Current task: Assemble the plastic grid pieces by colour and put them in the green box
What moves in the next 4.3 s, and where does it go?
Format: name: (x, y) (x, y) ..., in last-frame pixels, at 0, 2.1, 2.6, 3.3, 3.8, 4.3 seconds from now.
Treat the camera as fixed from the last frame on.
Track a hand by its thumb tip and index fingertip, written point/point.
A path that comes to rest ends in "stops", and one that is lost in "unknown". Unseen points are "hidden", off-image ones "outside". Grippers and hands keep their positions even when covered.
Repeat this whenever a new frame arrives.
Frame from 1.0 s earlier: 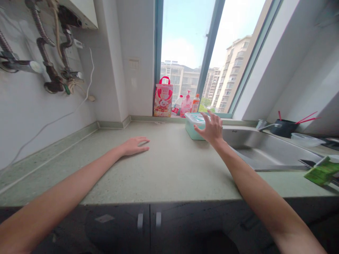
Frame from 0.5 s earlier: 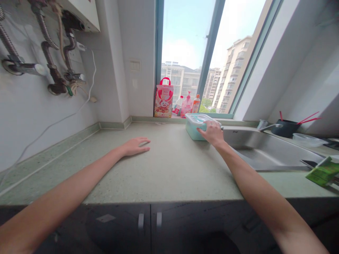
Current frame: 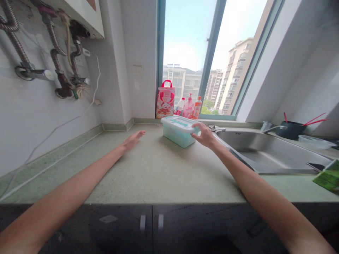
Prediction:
green plastic box: (179, 133) (159, 146) stops
white box lid with green handle: (180, 123) (157, 133) (159, 133) (202, 112) (197, 124) (195, 125)
left hand: (142, 131)/(147, 132) (137, 135)/(139, 136) (140, 139)/(143, 133) (138, 134)/(143, 133) (138, 136)/(142, 131) (138, 133)/(144, 130)
right hand: (192, 133)/(192, 128) (166, 137)/(162, 132) (162, 125)/(163, 131) (206, 114)/(203, 119) (199, 124)/(201, 125) (197, 123)/(198, 126)

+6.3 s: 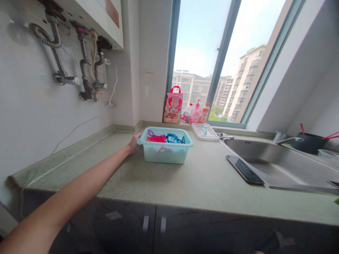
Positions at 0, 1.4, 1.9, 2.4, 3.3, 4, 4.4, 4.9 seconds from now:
green plastic box: (165, 147) (165, 147) (164, 146) (166, 146) (164, 145) (156, 140) (159, 135) (161, 137)
heap of colourful plastic grid pieces: (165, 138) (165, 138) (165, 138) (165, 138) (162, 135) (155, 129) (151, 124) (155, 130)

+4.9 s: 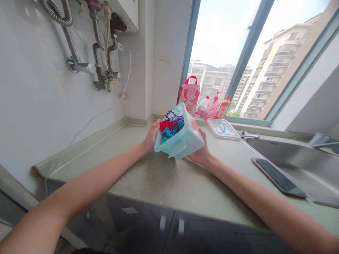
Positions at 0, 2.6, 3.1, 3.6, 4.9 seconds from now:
green plastic box: (179, 133) hidden (226, 135) (227, 135) (232, 137)
heap of colourful plastic grid pieces: (171, 125) (154, 142) stops
lime green grid piece: hidden (177, 159) (177, 159) (177, 159) (172, 152)
left hand: (161, 122)/(163, 118) (141, 123)/(141, 123) (135, 120)/(139, 123) (128, 117)/(138, 120) (174, 158)/(180, 155)

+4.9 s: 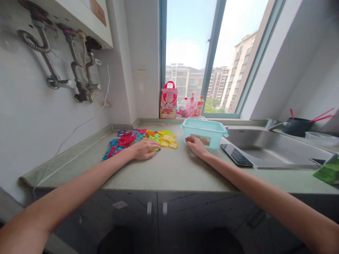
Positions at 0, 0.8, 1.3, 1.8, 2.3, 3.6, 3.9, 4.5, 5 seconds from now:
heap of colourful plastic grid pieces: (137, 141) (137, 141) (137, 141) (137, 141) (137, 141) (133, 142) (133, 143) (130, 142) (128, 142)
left hand: (156, 154)/(161, 151) (144, 133)/(146, 132) (148, 140)/(148, 139) (142, 145)/(145, 138) (154, 142)/(155, 139) (158, 148)/(156, 143) (156, 148)/(154, 144) (156, 144)/(161, 138) (153, 144)/(154, 139)
right hand: (187, 143)/(185, 140) (201, 143)/(203, 141) (198, 140)/(202, 139) (171, 137)/(170, 136) (168, 149)/(165, 140) (168, 149)/(166, 140) (168, 149)/(166, 139) (163, 148)/(162, 140) (164, 154)/(161, 144)

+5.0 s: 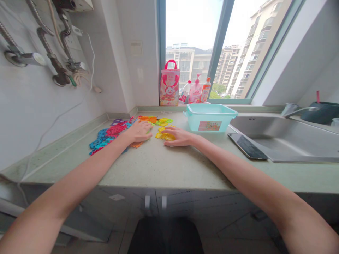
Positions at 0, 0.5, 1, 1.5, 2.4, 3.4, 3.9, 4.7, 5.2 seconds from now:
heap of colourful plastic grid pieces: (124, 132) (123, 129) (115, 133) stops
left hand: (151, 134)/(153, 129) (160, 124)/(160, 121) (163, 117)/(162, 118) (165, 132)/(167, 131) (165, 126)/(164, 128) (156, 132)/(160, 128) (160, 133)/(161, 129) (152, 127)/(155, 125) (161, 134)/(163, 134)
right hand: (164, 144)/(160, 133) (170, 132)/(168, 128) (172, 130)/(172, 130) (172, 129)/(172, 127) (175, 128)/(173, 129) (183, 134)/(177, 134) (180, 135)/(178, 136) (185, 134)/(178, 135) (180, 135)/(179, 134)

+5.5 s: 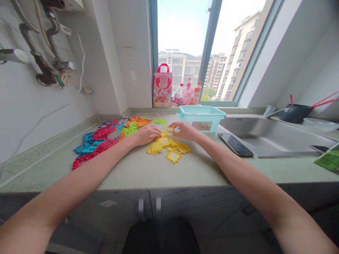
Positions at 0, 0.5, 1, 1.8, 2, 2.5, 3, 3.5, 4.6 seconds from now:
yellow grid piece: (170, 130) (161, 135) (163, 133) (163, 134) (161, 133) (162, 134) (158, 133) stops
yellow grid piece: hidden hidden (174, 142) (174, 134) (175, 133) (175, 135) (167, 137) (169, 136) (161, 144)
left hand: (157, 136)/(161, 138) (153, 135)/(155, 134) (158, 136)/(162, 136) (156, 139)/(160, 139) (156, 140)/(161, 140) (155, 139)/(163, 138) (150, 129)/(154, 128) (147, 131)/(147, 132) (149, 134)/(148, 133)
right hand: (173, 132)/(168, 128) (166, 135)/(162, 136) (174, 145)/(172, 140) (172, 139)/(169, 135) (174, 138)/(172, 136) (172, 139)/(172, 137) (164, 139)/(167, 134) (167, 139)/(166, 135) (158, 151)/(156, 144)

